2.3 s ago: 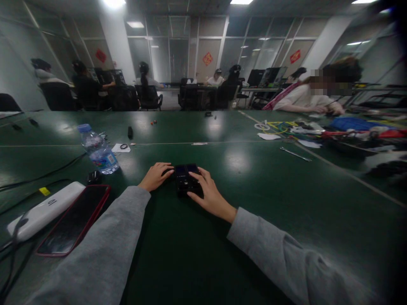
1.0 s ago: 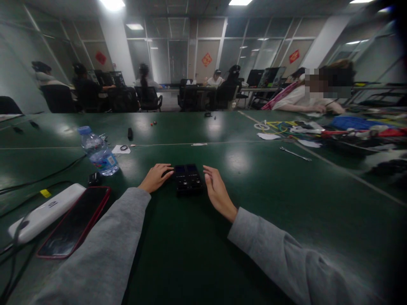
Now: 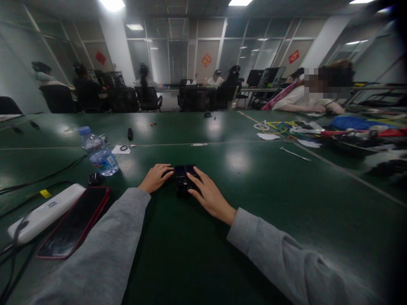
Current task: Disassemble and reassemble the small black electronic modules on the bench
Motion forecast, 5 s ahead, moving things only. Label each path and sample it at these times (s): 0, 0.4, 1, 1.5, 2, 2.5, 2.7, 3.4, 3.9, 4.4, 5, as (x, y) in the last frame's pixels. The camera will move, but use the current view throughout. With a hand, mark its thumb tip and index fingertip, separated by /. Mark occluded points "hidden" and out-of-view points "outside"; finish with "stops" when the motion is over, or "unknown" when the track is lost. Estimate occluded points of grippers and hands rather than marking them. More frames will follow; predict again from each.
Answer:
black module casing: (193, 179) (206, 167) (218, 163) (217, 162) (219, 162) (228, 161) (216, 154) (202, 162) stops
black module casing: (182, 180) (182, 180) (182, 180) (176, 166) (177, 166) (177, 166) (177, 166) (176, 166) (187, 157) (163, 168) (164, 168)
left hand: (172, 173)/(174, 169) (172, 173)/(173, 170) (181, 194)/(180, 158) (181, 176)/(175, 157) (162, 168)/(162, 161) (160, 170)/(160, 163) (160, 170)/(160, 163) (153, 165)/(156, 160) (149, 167)/(149, 162) stops
right hand: (190, 191)/(188, 174) (211, 175)/(206, 163) (218, 170)/(219, 158) (216, 171)/(217, 159) (218, 171)/(219, 159) (227, 167)/(230, 155) (214, 164)/(216, 149) (169, 174)/(177, 156) (181, 167)/(185, 151) (157, 177)/(161, 160) (179, 172)/(182, 158)

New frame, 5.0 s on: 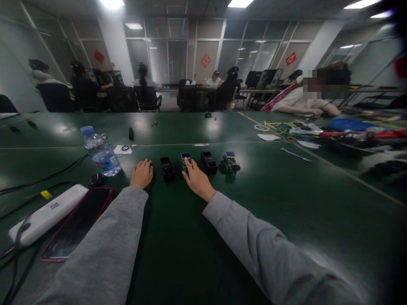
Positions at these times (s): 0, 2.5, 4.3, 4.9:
right hand: (183, 172)/(185, 158) (233, 173)/(236, 154) unknown

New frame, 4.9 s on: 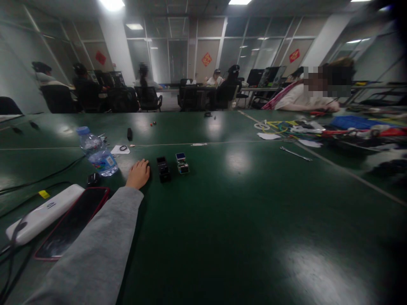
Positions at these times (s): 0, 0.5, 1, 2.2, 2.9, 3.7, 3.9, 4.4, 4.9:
black module casing: hidden hidden (325, 212) (185, 196) stops
left hand: (148, 167)/(149, 162) (148, 168)/(149, 162) (148, 167)/(149, 162) (148, 167)/(149, 162) (148, 167)/(149, 162) (148, 167)/(149, 162) (148, 167)/(149, 162) (150, 166)/(151, 161) (160, 172)/(156, 159)

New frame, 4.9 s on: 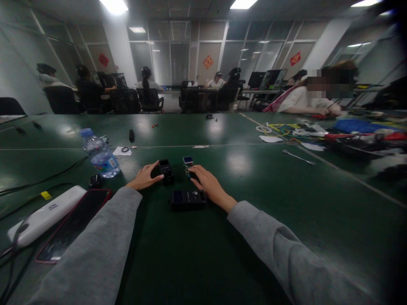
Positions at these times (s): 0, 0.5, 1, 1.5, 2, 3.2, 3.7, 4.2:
black module casing: (167, 172) (172, 171) (179, 170) stops

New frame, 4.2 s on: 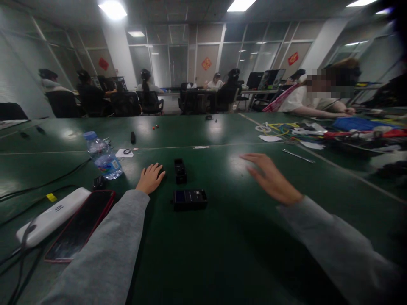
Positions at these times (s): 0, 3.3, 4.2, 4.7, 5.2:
black module casing: (190, 199) (190, 199) (189, 199) (235, 188) (228, 178)
black module casing: (181, 171) hidden (192, 171) stops

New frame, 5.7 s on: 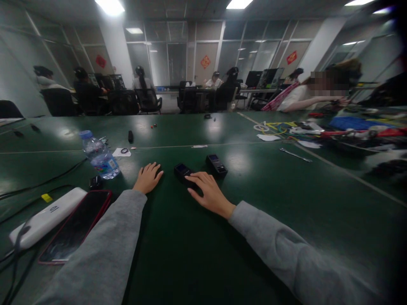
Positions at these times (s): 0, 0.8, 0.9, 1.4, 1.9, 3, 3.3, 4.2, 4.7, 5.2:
black module casing: (216, 166) (216, 166) (216, 166) (212, 166) (205, 169) (218, 165) stops
right hand: (190, 190)/(186, 177) (190, 189)/(184, 174) (198, 180)/(192, 169) (212, 173)/(214, 161) (203, 178)/(206, 164) (217, 168)/(217, 155) (177, 184)/(183, 166) (186, 178)/(187, 164) (203, 173)/(200, 162) (202, 173)/(199, 160)

